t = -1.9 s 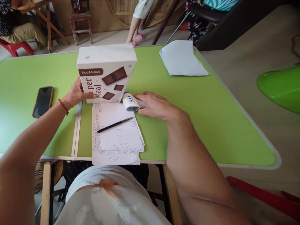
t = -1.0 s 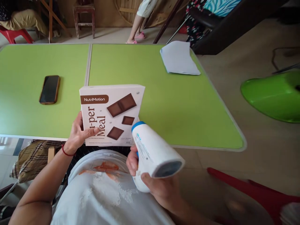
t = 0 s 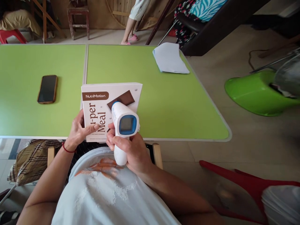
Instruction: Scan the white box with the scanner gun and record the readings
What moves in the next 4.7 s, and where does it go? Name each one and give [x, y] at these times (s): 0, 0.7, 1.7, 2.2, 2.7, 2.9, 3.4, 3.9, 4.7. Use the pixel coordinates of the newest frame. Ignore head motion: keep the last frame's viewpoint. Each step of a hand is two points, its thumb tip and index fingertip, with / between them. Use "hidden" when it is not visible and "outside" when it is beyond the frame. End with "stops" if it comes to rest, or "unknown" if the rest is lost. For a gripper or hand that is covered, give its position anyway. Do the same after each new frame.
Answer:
white NutriMotion box: [110, 111] [109, 110] [102, 71] [108, 68] [112, 63] stops
white and blue scanner gun: [124, 126] [125, 125] [139, 95] [127, 93] [132, 91] stops
black pen: [115, 111] [115, 111] [115, 111] [115, 111] [113, 114] [160, 85] [128, 98] stops
left hand: [100, 126]/[95, 112] [100, 125]/[95, 113] [94, 95]/[83, 81] [97, 83]/[94, 65] [95, 94]/[84, 75] [101, 98]/[81, 77] [102, 103]/[84, 78] stops
right hand: [108, 137]/[110, 132] [109, 136]/[112, 136] [130, 112]/[135, 96] [128, 100]/[127, 89] [125, 105]/[124, 111] [122, 97]/[124, 97] [111, 98]/[115, 100] stops

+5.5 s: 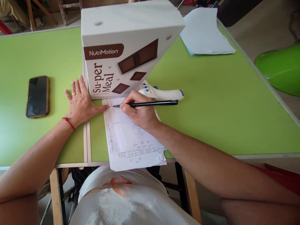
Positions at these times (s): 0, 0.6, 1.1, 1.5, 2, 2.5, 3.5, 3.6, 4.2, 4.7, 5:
white NutriMotion box: [126, 50] [126, 50] [126, 50] [126, 50] [126, 50] [122, 53] [147, 161] [141, 160] [141, 158] [141, 158] [143, 160]
white and blue scanner gun: [158, 93] [158, 93] [158, 93] [158, 93] [158, 93] [158, 93] [207, 196] hidden outside outside outside
black pen: [146, 104] [147, 104] [148, 104] [148, 103] [147, 122] [136, 120] stops
left hand: [111, 109]/[84, 77] [109, 108]/[83, 78] [109, 109]/[82, 78] [108, 109]/[83, 77] [107, 109]/[81, 79] [107, 93]/[90, 61] [114, 179]/[92, 138] [115, 177]/[93, 138] [117, 180]/[96, 138] [116, 181]/[96, 138] [113, 180]/[93, 140]
right hand: [122, 105]/[128, 108] [123, 104]/[130, 108] [123, 105]/[130, 108] [124, 104]/[131, 107] [146, 104]/[140, 109] [156, 107]/[150, 102] unknown

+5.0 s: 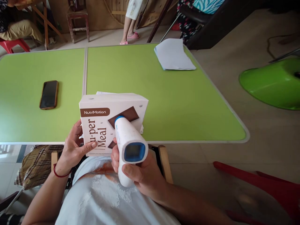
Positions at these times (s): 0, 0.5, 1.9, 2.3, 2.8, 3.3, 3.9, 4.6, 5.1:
white NutriMotion box: [112, 124] [106, 48] [110, 63] stops
white and blue scanner gun: [130, 148] [146, 74] [133, 93] stops
black pen: [120, 113] [120, 113] [128, 94] [125, 101] [124, 102] [125, 101] stops
left hand: [97, 142]/[87, 120] [94, 84]/[83, 63] [101, 105]/[88, 81] stops
right hand: [120, 168]/[120, 154] [139, 96]/[146, 76] [110, 101]/[111, 99] [108, 103]/[111, 105] [108, 104]/[111, 106] [108, 104]/[111, 105] stops

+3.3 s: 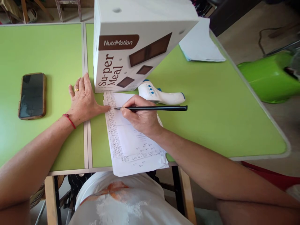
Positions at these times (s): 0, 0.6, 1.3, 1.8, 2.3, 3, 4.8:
white NutriMotion box: [138, 43] [138, 43] [138, 43] [138, 43] [138, 43] [138, 43] [159, 39]
black pen: [151, 108] [152, 108] [152, 108] [153, 108] [153, 107] [134, 123] [173, 124]
left hand: [109, 111]/[92, 74] [108, 109]/[90, 74] [108, 110]/[90, 74] [108, 110]/[90, 74] [108, 110]/[91, 74] [105, 109]/[88, 74] [112, 112]/[105, 87]
right hand: [122, 109]/[127, 113] [123, 109]/[127, 113] [124, 109]/[129, 112] [125, 109]/[129, 112] [125, 109]/[129, 112] [155, 115]/[153, 124] [237, 155]/[225, 128]

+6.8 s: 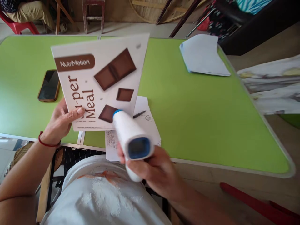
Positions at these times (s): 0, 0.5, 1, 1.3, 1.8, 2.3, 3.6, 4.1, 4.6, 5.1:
white NutriMotion box: [100, 84] [120, 60] [126, 60] stops
white and blue scanner gun: [133, 142] [141, 100] stops
black pen: [138, 115] [138, 115] [122, 121] [150, 90] [130, 108] [127, 111] [132, 111] [134, 111] [136, 111] [138, 111]
left hand: [87, 108]/[87, 96] [106, 79]/[100, 67] [110, 100]/[100, 80] [110, 111]/[104, 84] [110, 110]/[104, 84] [108, 110]/[103, 85] [108, 110]/[104, 83] stops
right hand: [124, 158]/[121, 155] [142, 107]/[142, 95] [142, 115]/[136, 118] [137, 105]/[139, 106] [120, 110]/[121, 111] [117, 110]/[120, 114] [118, 112]/[120, 115] [118, 111]/[121, 114] stops

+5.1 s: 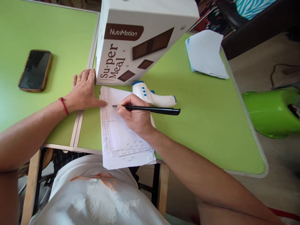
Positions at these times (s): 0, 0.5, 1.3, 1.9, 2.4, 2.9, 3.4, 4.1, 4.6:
white NutriMotion box: [140, 39] [140, 39] [143, 19] hidden [128, 82] [128, 80] [127, 80] [127, 70] [130, 31]
white and blue scanner gun: [151, 97] [151, 97] [151, 97] [210, 78] [128, 146] [123, 144] [122, 144] [142, 145] [145, 93]
black pen: [147, 109] [147, 110] [147, 121] stops
right hand: [120, 107]/[124, 111] [119, 107]/[124, 112] [158, 111]/[152, 105] [173, 117]/[179, 95] [111, 165]/[111, 156] [108, 162]/[108, 156] [107, 160]/[106, 156] [131, 162]/[123, 153] [145, 102]/[142, 88]

